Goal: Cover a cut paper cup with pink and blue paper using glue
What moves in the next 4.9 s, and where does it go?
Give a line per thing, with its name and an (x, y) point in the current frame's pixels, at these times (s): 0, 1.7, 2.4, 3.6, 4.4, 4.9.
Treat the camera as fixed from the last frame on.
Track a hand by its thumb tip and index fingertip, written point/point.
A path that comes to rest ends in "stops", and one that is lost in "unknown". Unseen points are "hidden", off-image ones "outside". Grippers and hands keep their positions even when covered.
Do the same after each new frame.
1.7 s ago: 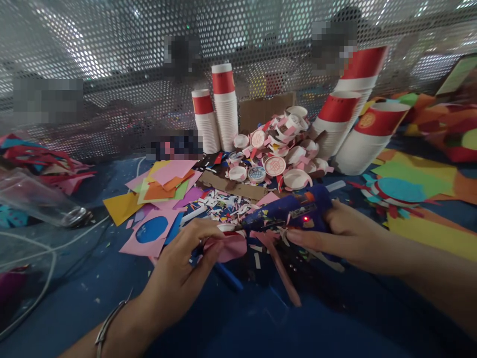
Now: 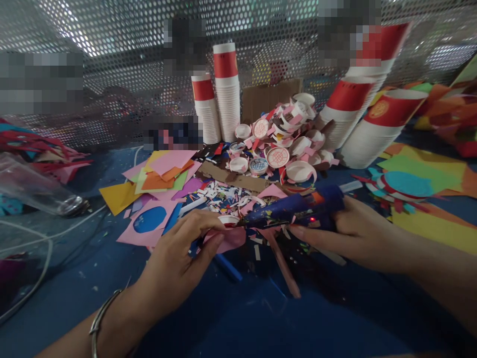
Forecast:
cut paper cup with pink circle cover: (226, 233) (224, 231) (219, 234) (209, 230) (219, 237) (224, 236)
blue hot glue gun: (304, 209) (309, 209) (310, 198) (310, 193) (309, 202) (310, 205)
left hand: (217, 237)/(224, 231) (219, 235)/(218, 211) (217, 220)/(217, 214) (211, 223)/(213, 211) (229, 238)/(215, 230) (229, 240)/(232, 210)
right hand: (289, 234)/(303, 246) (294, 246)/(275, 221) (295, 229)/(319, 239) (297, 231)/(328, 243) (294, 238)/(322, 251) (293, 241)/(320, 251)

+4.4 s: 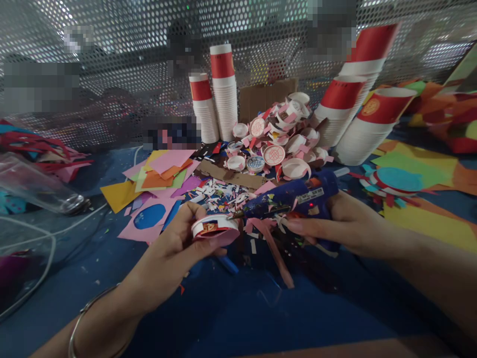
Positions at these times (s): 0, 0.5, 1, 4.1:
blue hot glue gun: (300, 196) (300, 198) (300, 199) (306, 204)
left hand: (224, 231)/(212, 224) (225, 233)/(228, 205) (226, 236)/(230, 209) (213, 234)/(224, 207)
right hand: (285, 229)/(312, 242) (284, 232)/(310, 241) (284, 230)/(308, 241) (289, 236)/(284, 224)

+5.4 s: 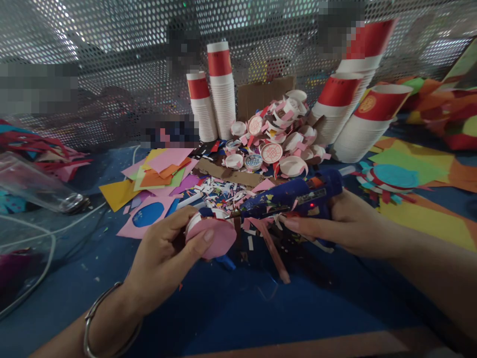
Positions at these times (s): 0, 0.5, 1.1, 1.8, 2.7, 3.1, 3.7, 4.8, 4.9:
blue hot glue gun: (301, 195) (301, 194) (300, 205) (299, 211) (301, 222) (299, 230) stops
left hand: (210, 228)/(198, 245) (213, 234)/(216, 225) (215, 239)/(221, 232) (208, 234)/(217, 219) (202, 235)/(214, 212) (202, 239)/(216, 217) (201, 240)/(216, 220) stops
right hand: (285, 230)/(274, 223) (284, 228)/(288, 228) (284, 248)/(286, 240) (285, 261)/(286, 255) (285, 264)/(294, 280) (282, 252)/(294, 279) (281, 244)/(294, 269) stops

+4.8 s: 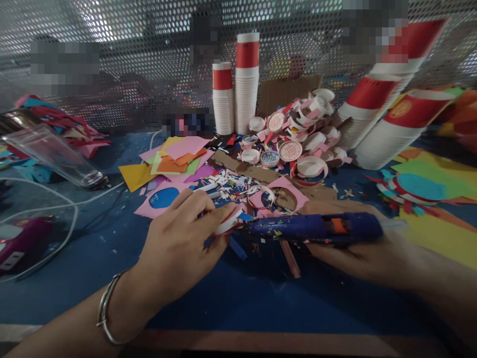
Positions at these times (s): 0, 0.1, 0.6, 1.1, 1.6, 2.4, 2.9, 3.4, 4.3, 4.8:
cut paper cup with pink circle cover: (227, 221) (227, 221) (227, 223) (232, 228) (227, 221) (204, 178) (223, 196) (220, 207) (227, 209) (222, 174)
blue hot glue gun: (319, 228) (319, 227) (326, 219) (325, 209) (334, 182) (322, 172) (312, 180) (320, 171) (334, 159) (326, 167)
small pink paper scrap with round hole: (284, 198) (284, 198) (284, 198) (284, 198) (284, 198) (284, 198) (284, 198) (284, 198) (288, 182) (289, 189)
left hand: (217, 223)/(236, 208) (217, 223)/(236, 207) (231, 227)/(231, 233) (236, 222)/(220, 240) (229, 204)/(217, 229) (208, 184)/(204, 182) (230, 206)/(226, 199) (229, 211)/(230, 209) (225, 200)/(220, 193) (216, 167)/(219, 156)
right hand: (301, 238)/(311, 265) (301, 237)/(312, 262) (305, 231)/(302, 234) (299, 227)/(293, 227) (309, 210)/(331, 233) (303, 184)/(321, 200) (293, 189)/(315, 208) (303, 180)/(316, 199) (314, 173)/(332, 196) (307, 183)/(333, 200)

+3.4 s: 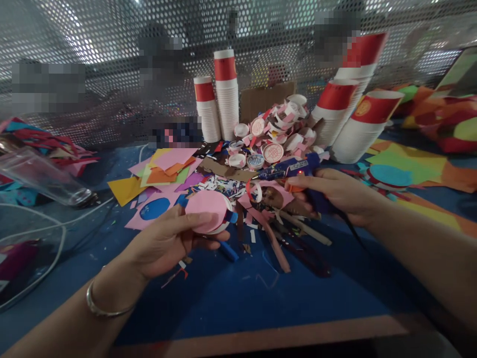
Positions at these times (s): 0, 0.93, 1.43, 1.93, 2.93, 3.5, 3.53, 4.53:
cut paper cup with pink circle cover: (207, 213) (215, 214) (205, 181) (222, 177) (228, 192) (236, 201) (237, 201) (231, 204)
blue hot glue gun: (298, 170) (308, 158) (302, 166) (305, 166) (315, 172) (308, 177) stops
small pink paper scrap with round hole: (271, 196) (265, 182) (266, 188) (274, 194) stops
left hand: (216, 216)/(218, 213) (212, 205)/(207, 199) (198, 175)/(202, 165) (221, 175)/(216, 173) (228, 191)/(231, 193) (240, 188)/(236, 205) (240, 187)/(236, 206) (234, 183)/(243, 197)
right hand: (284, 180)/(298, 196) (293, 173)/(312, 192) (288, 182)/(312, 196) (289, 182)/(310, 201) (298, 191)/(307, 216) (298, 199)/(307, 213) (298, 199)/(307, 213) (300, 199)/(312, 219)

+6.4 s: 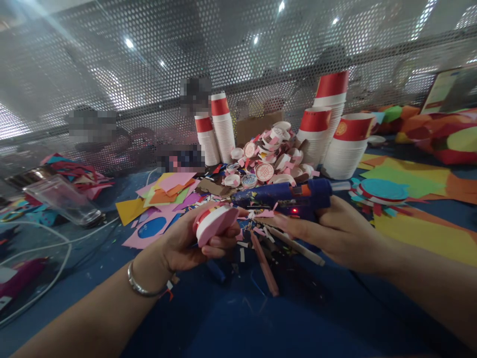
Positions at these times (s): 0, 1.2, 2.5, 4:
cut paper cup with pink circle cover: (215, 224) (222, 221) hidden (244, 230)
blue hot glue gun: (291, 197) (300, 179) (263, 245) hidden
left hand: (226, 205)/(242, 218) (230, 207)/(231, 208) unknown
right hand: (274, 220)/(290, 242) (276, 203)/(296, 227) (265, 243)/(259, 227) (270, 233)/(252, 220)

